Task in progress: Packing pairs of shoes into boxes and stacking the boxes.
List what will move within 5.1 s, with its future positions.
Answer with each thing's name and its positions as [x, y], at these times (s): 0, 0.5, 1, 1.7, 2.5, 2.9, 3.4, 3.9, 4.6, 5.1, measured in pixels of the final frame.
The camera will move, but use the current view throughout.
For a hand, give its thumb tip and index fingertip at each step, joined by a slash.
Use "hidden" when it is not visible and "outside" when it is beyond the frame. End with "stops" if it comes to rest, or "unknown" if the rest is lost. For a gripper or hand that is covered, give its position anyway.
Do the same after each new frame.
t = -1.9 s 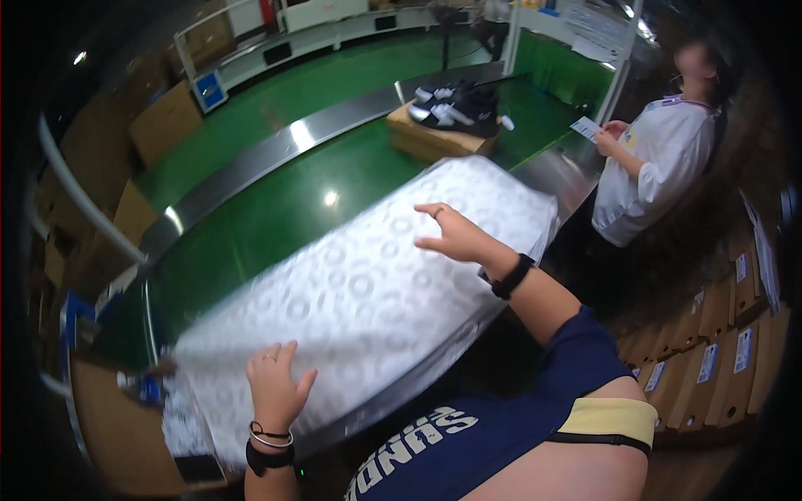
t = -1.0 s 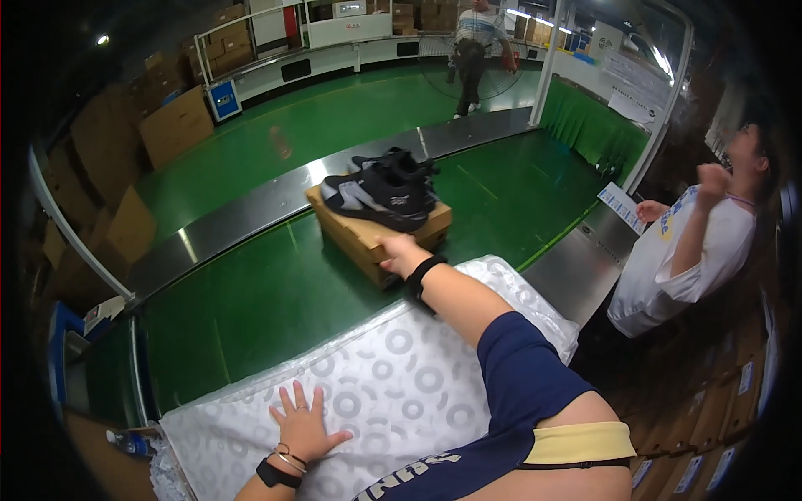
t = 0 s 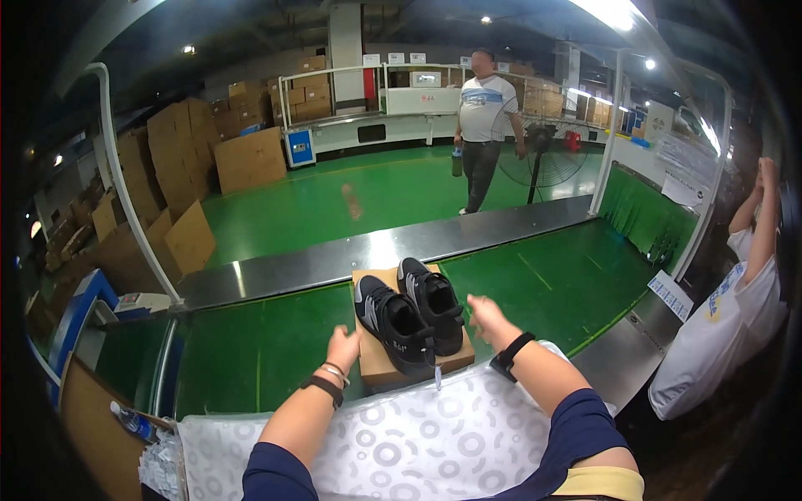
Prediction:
black sneaker: [392, 323] [397, 322] [388, 324] [307, 446] [372, 454] [337, 487] hidden hidden hidden hidden
black sneaker: [431, 303] [433, 302] [425, 306] [395, 321] [395, 321] [395, 321] [395, 321] [405, 320] [438, 454] [447, 456]
patterned white tissue sheet: [401, 445] [401, 445] [401, 445] [401, 445] [336, 460] [312, 459] [442, 445] [433, 447] [453, 435] [450, 431]
left hand: [363, 331]/[352, 328] [396, 290]/[392, 292] [377, 314]/[371, 299] [294, 486]/[305, 446] outside/[219, 494] [257, 462]/[260, 449] [400, 459]/[405, 426] [439, 461]/[453, 404] [367, 480]/[380, 452] [374, 476]/[375, 442]
right hand: [467, 297]/[466, 302] [436, 280]/[430, 266] [418, 279]/[425, 273] [289, 409]/[288, 352] [364, 409]/[369, 390] [254, 432]/[277, 369] [466, 408]/[477, 373] [419, 311]/[420, 302] outside [572, 415]/[575, 405]

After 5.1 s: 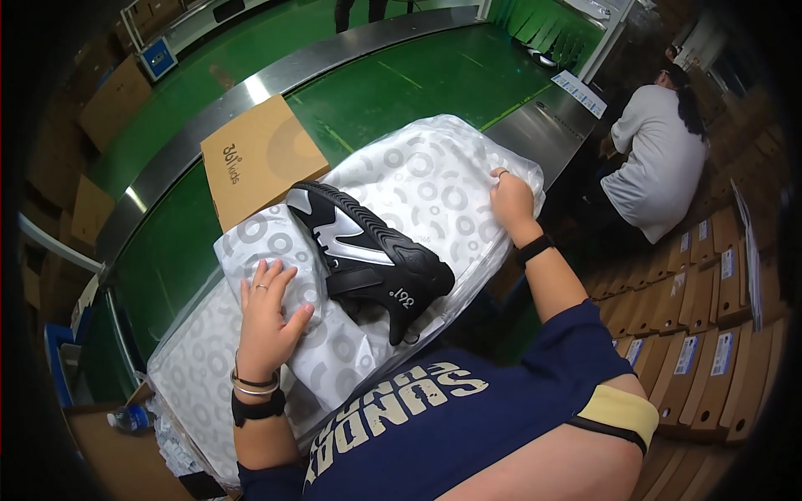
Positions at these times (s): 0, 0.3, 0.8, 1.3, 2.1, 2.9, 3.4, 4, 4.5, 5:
brown 361 kids shoe box: [262, 160] [262, 160] [262, 160] [262, 160] [249, 151] [263, 142] [263, 142] [260, 143] [252, 169] [274, 159]
black sneaker: [370, 257] hidden hidden hidden hidden hidden [286, 209] hidden hidden hidden
patterned white tissue sheet: [376, 244] [318, 274] [347, 292] [344, 294] [338, 270] [320, 281] [232, 156] [255, 166] stops
left hand: [307, 311]/[291, 270] [218, 270]/[246, 233] [268, 285]/[212, 265] [283, 291]/[223, 264] [205, 204]/[225, 205] [288, 315]/[286, 296] [195, 170]/[215, 155] [144, 402]/[131, 396] [175, 469]/[191, 480] [109, 323]/[109, 324]
right hand: [494, 190]/[494, 180] [399, 376]/[373, 360] [319, 159]/[303, 160] [320, 163]/[295, 160] [301, 171]/[291, 159] [386, 280]/[373, 244] [271, 153]/[270, 149] [278, 182]/[276, 177] [294, 220]/[282, 198] [362, 120]/[363, 123]

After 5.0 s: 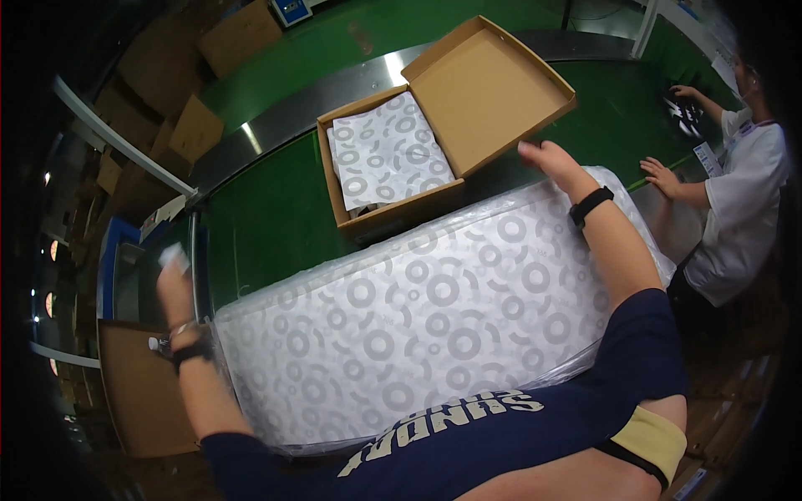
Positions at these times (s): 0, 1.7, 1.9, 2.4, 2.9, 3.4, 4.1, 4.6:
brown 361 kids shoe box: [407, 157] [317, 344] [320, 349] [321, 453] outside [392, 498] [383, 472] [383, 472]
left hand: [174, 273]/[174, 272] [219, 408]/[201, 414] [266, 424]/[230, 438] outside/[321, 487] outside outside [428, 483]/[427, 485] outside
right hand: [516, 146]/[512, 147] [440, 261]/[437, 191] [403, 202]/[392, 181] [423, 464]/[345, 405] [408, 427]/[353, 395] [408, 372]/[348, 377] [404, 359]/[360, 347] [407, 401]/[348, 379]

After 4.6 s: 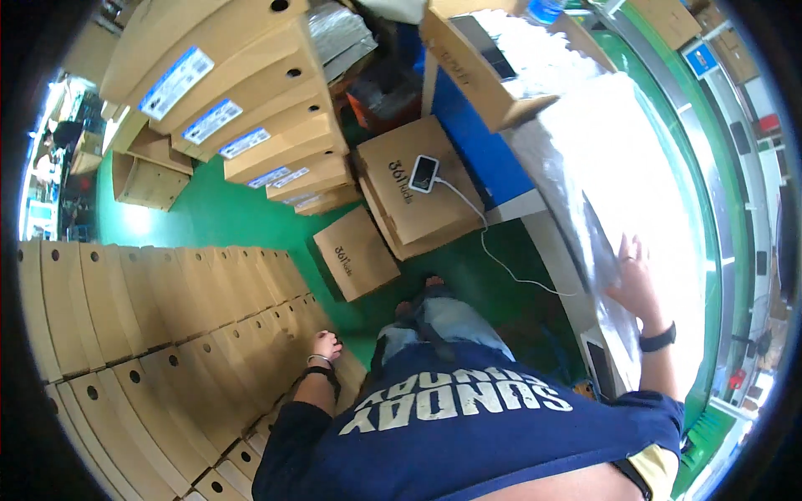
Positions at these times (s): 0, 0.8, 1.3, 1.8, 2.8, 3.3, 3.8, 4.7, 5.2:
left hand: [331, 333]/[330, 329] [349, 333]/[349, 329] [347, 301]/[345, 296] [330, 302]/[328, 306] [321, 377]/[325, 364] [320, 377]/[324, 357] [325, 342]/[334, 333] [428, 288]/[443, 270] [534, 322]/[543, 307]
right hand: [612, 290]/[630, 234] [598, 269]/[622, 222] [658, 289]/[705, 233] outside [511, 394]/[509, 391] [509, 400]/[508, 400] [494, 403]/[498, 387] [503, 427]/[520, 404] [539, 432]/[548, 417]

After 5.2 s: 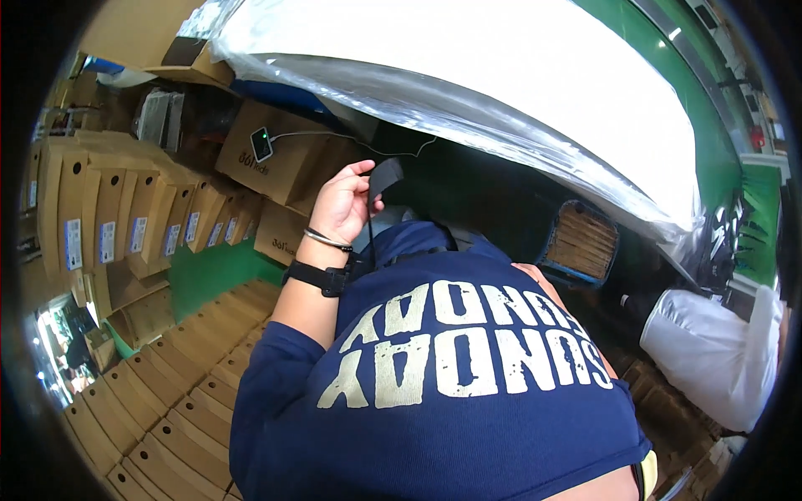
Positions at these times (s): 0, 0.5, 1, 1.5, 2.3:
left hand: [366, 182]/[371, 163] [304, 254]/[304, 250] [357, 164]/[359, 162] [253, 200]/[256, 205] [247, 109]/[260, 100]
right hand: [514, 292]/[510, 268] [505, 306]/[509, 276] [510, 279]/[518, 279] [419, 282]/[419, 285] [426, 273]/[434, 273]

